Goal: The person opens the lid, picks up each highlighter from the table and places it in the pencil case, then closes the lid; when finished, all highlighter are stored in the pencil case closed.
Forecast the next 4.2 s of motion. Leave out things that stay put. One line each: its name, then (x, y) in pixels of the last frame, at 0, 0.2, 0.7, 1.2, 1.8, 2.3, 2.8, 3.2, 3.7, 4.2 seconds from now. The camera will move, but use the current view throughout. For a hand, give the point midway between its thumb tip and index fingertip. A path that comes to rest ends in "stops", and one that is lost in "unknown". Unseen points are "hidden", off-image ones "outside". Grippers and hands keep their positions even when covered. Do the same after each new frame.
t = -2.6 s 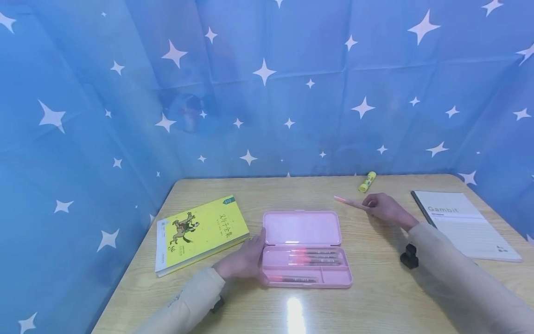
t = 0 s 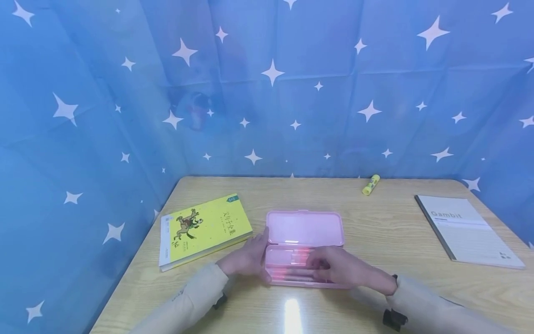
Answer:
pink plastic pencil case: (307, 250) (307, 250) (307, 250) (309, 258) (310, 266) stops
right hand: (319, 274) (318, 274) (344, 212) (352, 231) (346, 261) (345, 262) stops

